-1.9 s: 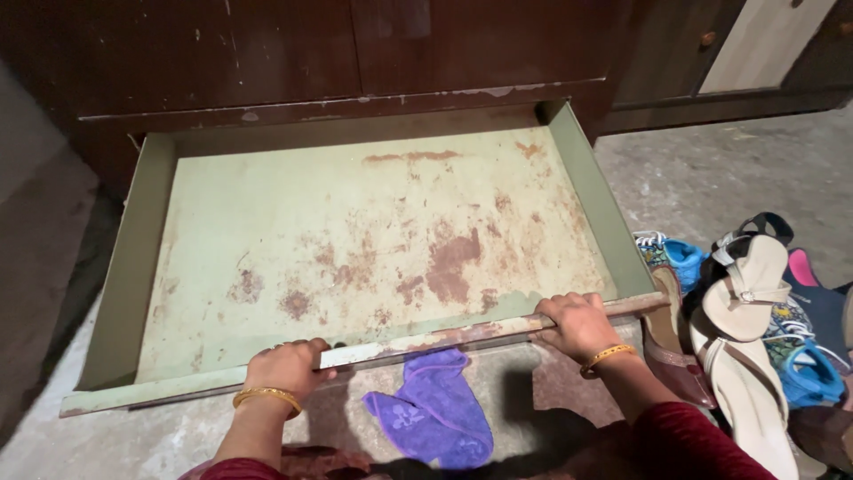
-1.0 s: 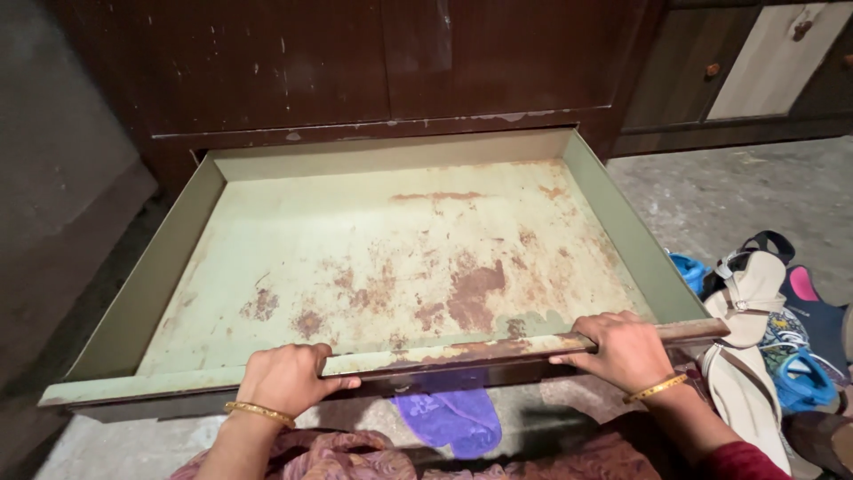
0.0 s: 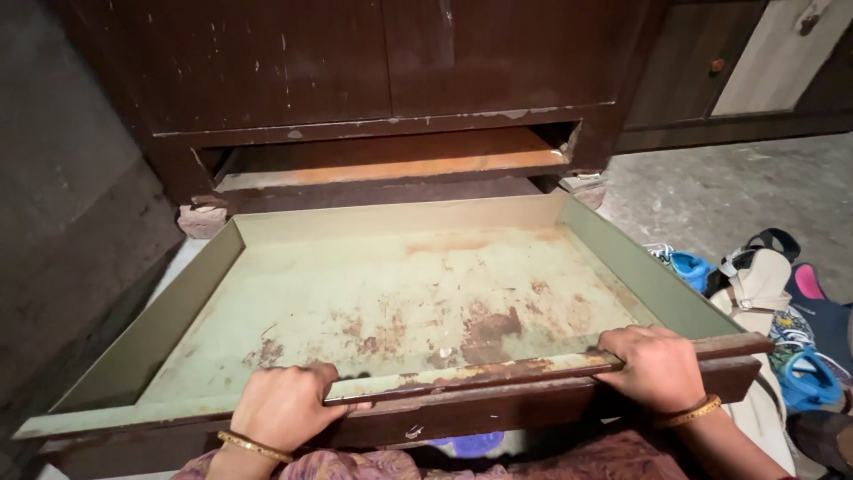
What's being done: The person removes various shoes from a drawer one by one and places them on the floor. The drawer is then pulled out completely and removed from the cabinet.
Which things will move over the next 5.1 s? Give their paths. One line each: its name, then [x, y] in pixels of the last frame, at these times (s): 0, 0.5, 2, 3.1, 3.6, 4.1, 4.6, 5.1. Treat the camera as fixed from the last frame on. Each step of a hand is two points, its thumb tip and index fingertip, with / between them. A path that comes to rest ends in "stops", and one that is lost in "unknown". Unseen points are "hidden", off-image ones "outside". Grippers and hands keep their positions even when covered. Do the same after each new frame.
rusty pale green metal drawer with brown front: [397, 313] [399, 310] [399, 315] [376, 358] [381, 310] [398, 278] [403, 239] [385, 211]
left hand: [357, 408]/[323, 391] [367, 423]/[316, 407] [299, 364]/[179, 410] [201, 256]/[40, 305] [231, 207]/[102, 188] [300, 180]/[242, 169] [337, 147]/[296, 131] outside/[244, 73]
right hand: [597, 370]/[601, 345] [569, 396]/[576, 368] [469, 416]/[469, 366] [419, 334]/[474, 290] [416, 247]/[451, 216] [614, 318]/[650, 179] [557, 251]/[608, 128] [565, 141]/outside

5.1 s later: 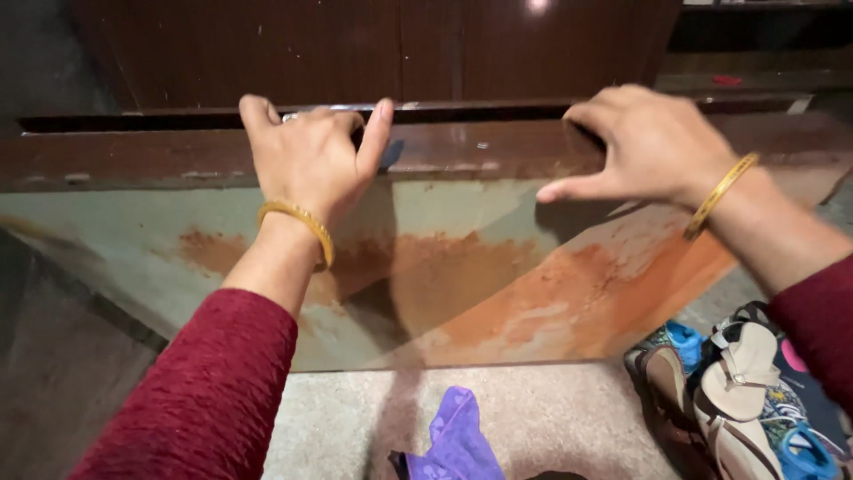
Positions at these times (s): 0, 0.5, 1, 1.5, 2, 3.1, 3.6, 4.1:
rusty pale green metal drawer with brown front: [426, 240] [399, 280] [406, 273] [406, 276] [400, 278] [436, 286] [425, 286] [463, 281]
left hand: [383, 103]/[344, 145] [405, 119]/[361, 166] [375, 124]/[339, 147] [334, 111]/[302, 136] [330, 107]/[300, 154] [461, 115]/[436, 154] [662, 134]/[586, 163] [626, 99]/[593, 117]
right hand: [548, 202]/[577, 115] [556, 220]/[571, 147] [562, 179]/[580, 132] [788, 144]/[807, 141] [826, 173]/[792, 169] outside outside outside

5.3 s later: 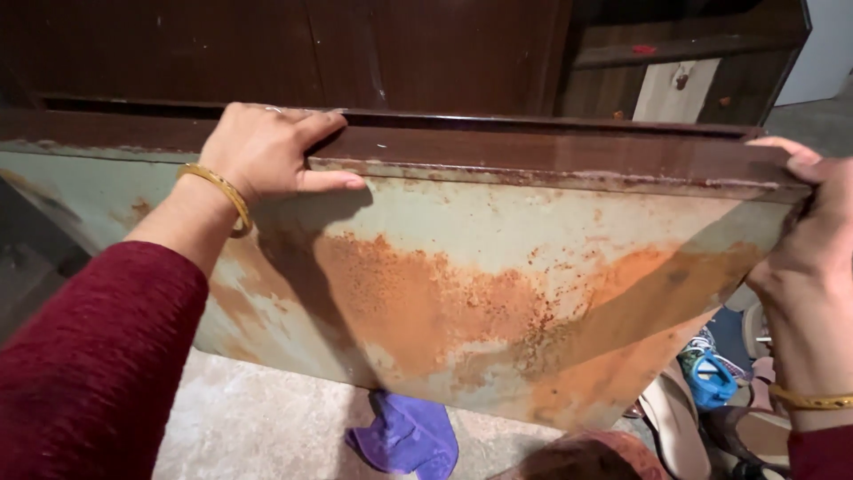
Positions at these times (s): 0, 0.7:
left hand: [358, 186]/[333, 120] [312, 188]/[298, 121]
right hand: [811, 155]/[752, 149] [714, 173]/[675, 162]

